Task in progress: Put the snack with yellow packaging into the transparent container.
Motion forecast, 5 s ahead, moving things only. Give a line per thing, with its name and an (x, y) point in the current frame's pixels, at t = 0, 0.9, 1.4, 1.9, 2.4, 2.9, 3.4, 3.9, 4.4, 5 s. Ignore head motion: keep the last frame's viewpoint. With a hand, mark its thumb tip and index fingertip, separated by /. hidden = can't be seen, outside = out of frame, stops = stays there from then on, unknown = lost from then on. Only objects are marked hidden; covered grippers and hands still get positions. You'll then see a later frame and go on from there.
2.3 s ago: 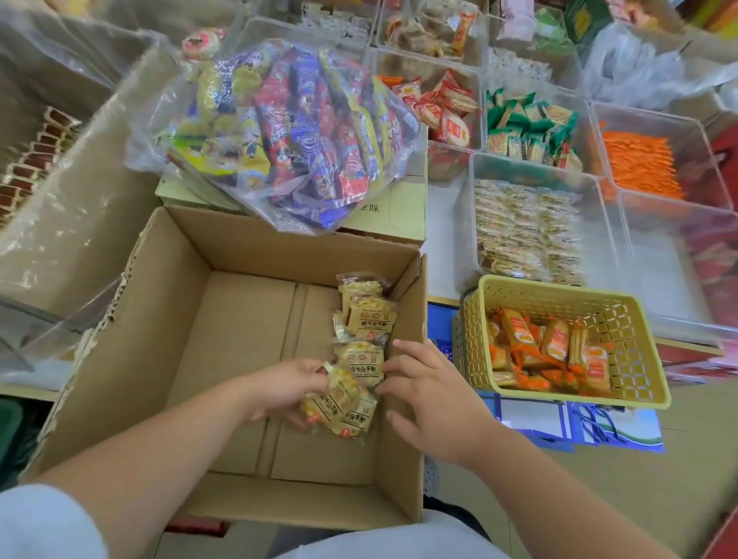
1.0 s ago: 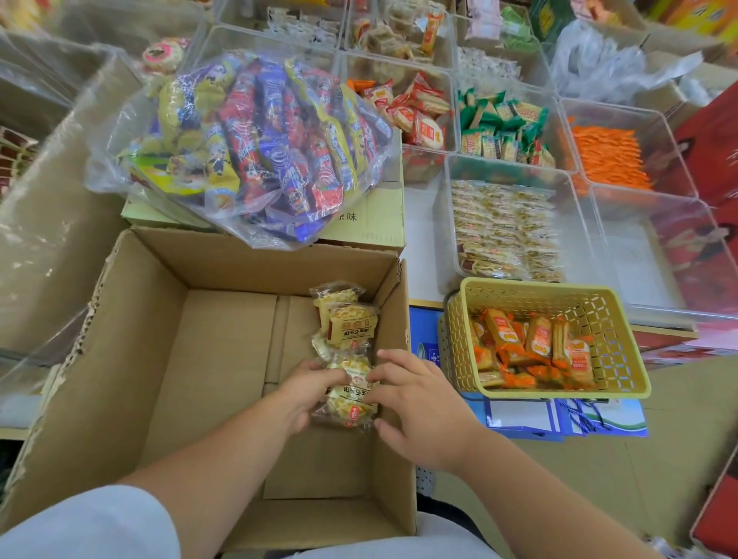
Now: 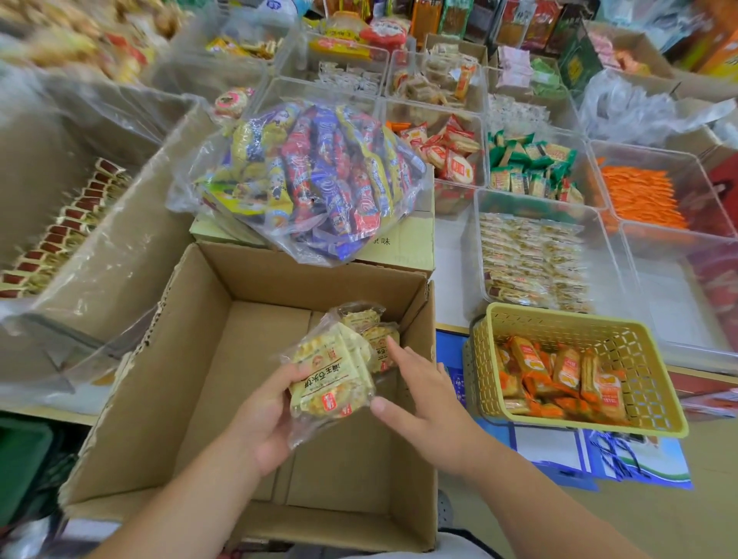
bunch of yellow snack packets: (330, 375) (457, 368) (508, 368) (533, 323) (495, 313) (497, 317) (498, 323) (512, 322) (512, 314) (486, 311)
yellow snack packet: hidden hidden hidden hidden (542, 232) (499, 274) (512, 274) (553, 274) stops
yellow snack packet: hidden hidden hidden hidden hidden hidden hidden hidden (580, 252) (505, 262)
left hand: (318, 372)/(330, 367) (472, 360)/(442, 343) (460, 344)/(487, 336) (521, 302)/(497, 304) (503, 303)/(479, 298) (504, 310)/(485, 304) (507, 316)/(481, 311) (525, 312)/(488, 303) (516, 297)/(492, 306) (491, 303)/(466, 304)
right hand: (374, 398)/(388, 333) (482, 425)/(458, 345) (546, 407)/(510, 351) (567, 341)/(544, 299) (561, 242)/(548, 226) (506, 273)/(497, 259) (518, 289)/(511, 260) (585, 353)/(548, 273) (581, 269)/(550, 248) (501, 254)/(491, 246)

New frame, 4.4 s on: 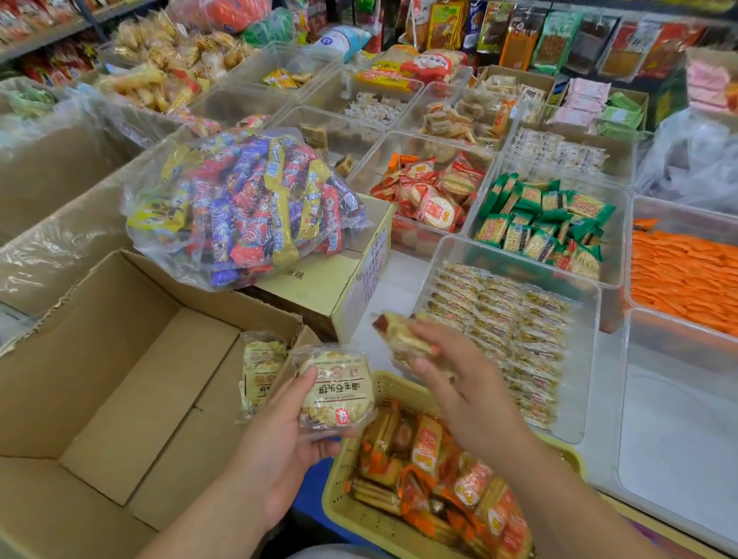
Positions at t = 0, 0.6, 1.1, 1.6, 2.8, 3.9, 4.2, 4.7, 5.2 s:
bunch of yellow snack packets: (336, 392) (319, 378) (347, 368) (448, 317) (441, 318) hidden hidden hidden hidden
bunch of yellow snack packets: (263, 371) (263, 371) (263, 371) (263, 371) (263, 371) (268, 372) (273, 374) (268, 391) (202, 391)
yellow snack packet: (406, 339) (431, 326) (432, 313) hidden hidden hidden hidden hidden hidden
left hand: (320, 374)/(339, 374) (304, 372)/(318, 364) (336, 353)/(352, 353) (405, 316)/(410, 326) (427, 374)/(403, 345) (269, 389)/(239, 354) (284, 381)/(265, 353) (277, 401)/(267, 376) (215, 393)/(196, 375)
right hand: (418, 360)/(406, 324) (431, 316)/(433, 304) (387, 385)/(397, 320) (462, 345)/(451, 317) (434, 321)/(441, 294) (260, 393)/(260, 369) (260, 395)/(260, 369) (261, 396)/(259, 367) (259, 396)/(259, 355)

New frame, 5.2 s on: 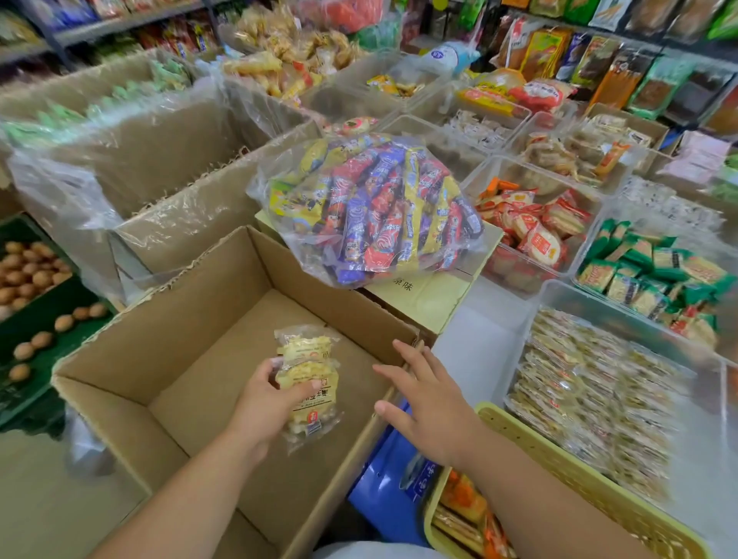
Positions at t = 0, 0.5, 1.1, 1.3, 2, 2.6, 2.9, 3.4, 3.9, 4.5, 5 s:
bunch of yellow snack packets: (307, 383) (359, 371) (484, 397) (509, 399) (497, 379) (474, 377) (471, 372) (484, 386) (502, 430) (472, 381) (465, 365)
yellow snack packet: hidden hidden hidden hidden (638, 337) (556, 337) (558, 338) (642, 343) (642, 343) (642, 343) hidden
yellow snack packet: hidden hidden hidden hidden hidden hidden hidden hidden (524, 376) (548, 326) (567, 327)
left hand: (322, 388)/(302, 365) (392, 382)/(363, 340) (449, 340)/(490, 353) (502, 361)/(524, 360) (487, 340)/(505, 342) (456, 344)/(475, 339) (451, 339)/(469, 336) (490, 349)/(493, 349) (511, 342)/(524, 363) (459, 361)/(466, 347) (465, 352)/(469, 346)
right hand: (375, 403)/(373, 361) (361, 455)/(396, 325) (513, 466)/(554, 367) (535, 468)/(534, 401) (627, 357)/(615, 332) (554, 331)/(552, 326) (562, 336)/(558, 329) (528, 432)/(524, 344) (547, 413)/(535, 363) (556, 316)/(558, 314) (562, 350)/(549, 304)

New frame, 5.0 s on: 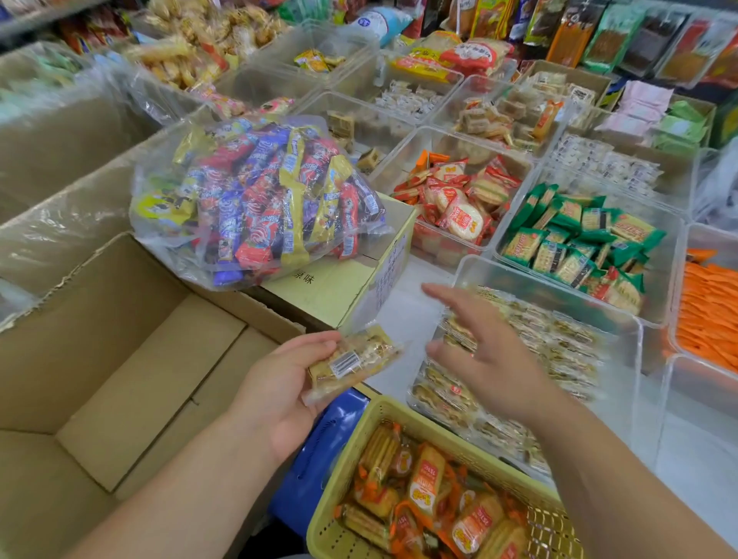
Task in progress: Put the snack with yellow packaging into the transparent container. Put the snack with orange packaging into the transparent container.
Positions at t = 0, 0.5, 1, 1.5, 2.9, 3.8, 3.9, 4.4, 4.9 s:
bunch of yellow snack packets: (349, 361) (426, 383) (464, 367) (495, 272) (478, 290) (488, 292) stops
bunch of orange snack packets: (489, 530) (489, 530) (489, 530) (489, 530) (489, 530) (465, 525) (466, 522) (468, 535) (452, 526)
bunch of orange snack packets: (426, 482) (426, 482) (426, 482) (426, 482) (426, 482) (426, 485) (427, 483) (431, 503) (424, 494)
left hand: (336, 349)/(345, 342) (412, 383)/(411, 380) (430, 333)/(434, 352) (448, 400)/(415, 355) (434, 415)/(407, 354) (444, 521)/(416, 442) (446, 514)/(420, 448) (425, 525)/(428, 473) (429, 516)/(429, 488)
right hand: (427, 339)/(420, 288) (467, 375)/(457, 371) (497, 384)/(497, 364) (511, 273)/(512, 258) (470, 299)/(494, 268) (443, 547)/(484, 484) (439, 555)/(479, 485) (454, 538)/(512, 490) (436, 490)/(479, 477)

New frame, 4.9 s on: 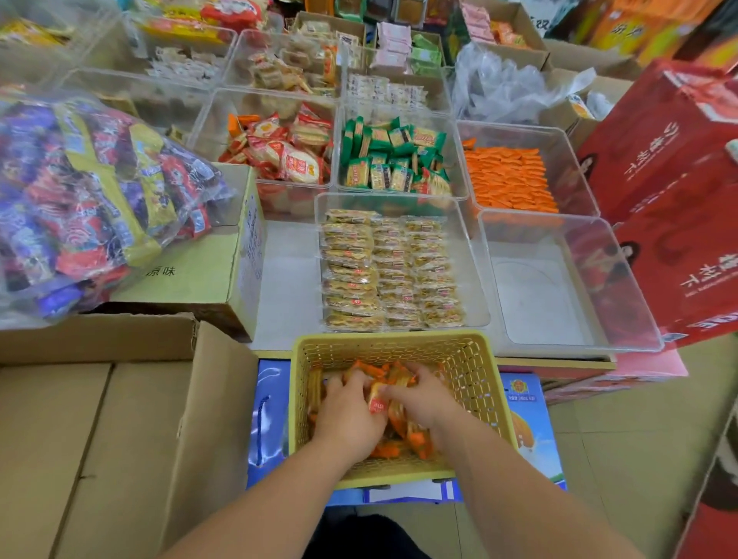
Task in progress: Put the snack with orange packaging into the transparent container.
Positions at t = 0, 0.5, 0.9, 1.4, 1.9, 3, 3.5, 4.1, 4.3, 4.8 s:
bunch of orange snack packets: (401, 403) (424, 421) (519, 404) (669, 394) (696, 380) (624, 313) (573, 292) (512, 333) stops
bunch of orange snack packets: (371, 394) (381, 409) (457, 411) (637, 406) (650, 397) (598, 334) (561, 320) (547, 325) stops
left hand: (382, 407)/(373, 387) (404, 412)/(367, 336) (486, 418)/(452, 355) (666, 403)/(586, 352) (657, 387)/(619, 350) (597, 327)/(571, 306) (560, 316)/(534, 289) (546, 322)/(518, 293) stops
right hand: (379, 385)/(404, 360) (401, 380)/(411, 361) (493, 386)/(485, 352) (654, 377)/(621, 335) (684, 347)/(644, 331) (610, 301)/(586, 322) (562, 282)/(543, 299) (508, 341)/(491, 313) (514, 344)/(494, 313) (512, 343)/(488, 310)

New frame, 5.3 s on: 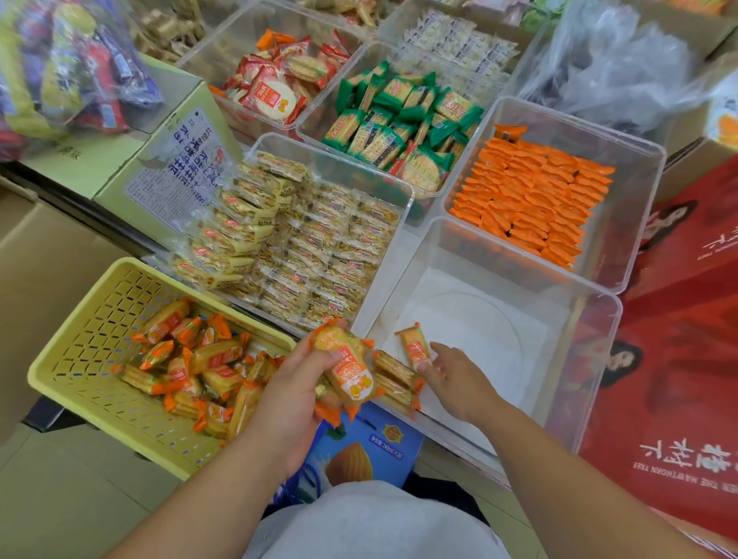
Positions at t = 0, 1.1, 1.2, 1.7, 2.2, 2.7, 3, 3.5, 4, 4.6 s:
bunch of orange snack packets: (343, 369) (452, 311) (454, 322) (429, 355) (429, 353) (417, 346) (409, 341) stops
bunch of orange snack packets: (226, 378) (226, 378) (226, 378) (226, 378) (226, 378) (231, 382) (235, 384) (257, 386) (263, 390) (251, 394)
left hand: (340, 355)/(350, 322) (444, 333)/(452, 301) (432, 332)/(448, 308) (414, 342)/(421, 340) (411, 343)/(420, 328) (281, 341)/(276, 336) (241, 397)/(221, 349) (275, 398)/(254, 341) (274, 397)/(259, 353) (266, 404)/(252, 364)
right hand: (419, 361)/(428, 347) (416, 383)/(402, 354) (418, 385)/(407, 353) (442, 355)/(452, 343) (427, 358)/(436, 330) (366, 330)/(364, 309) (262, 400)/(252, 377) (265, 404)/(262, 391) stops

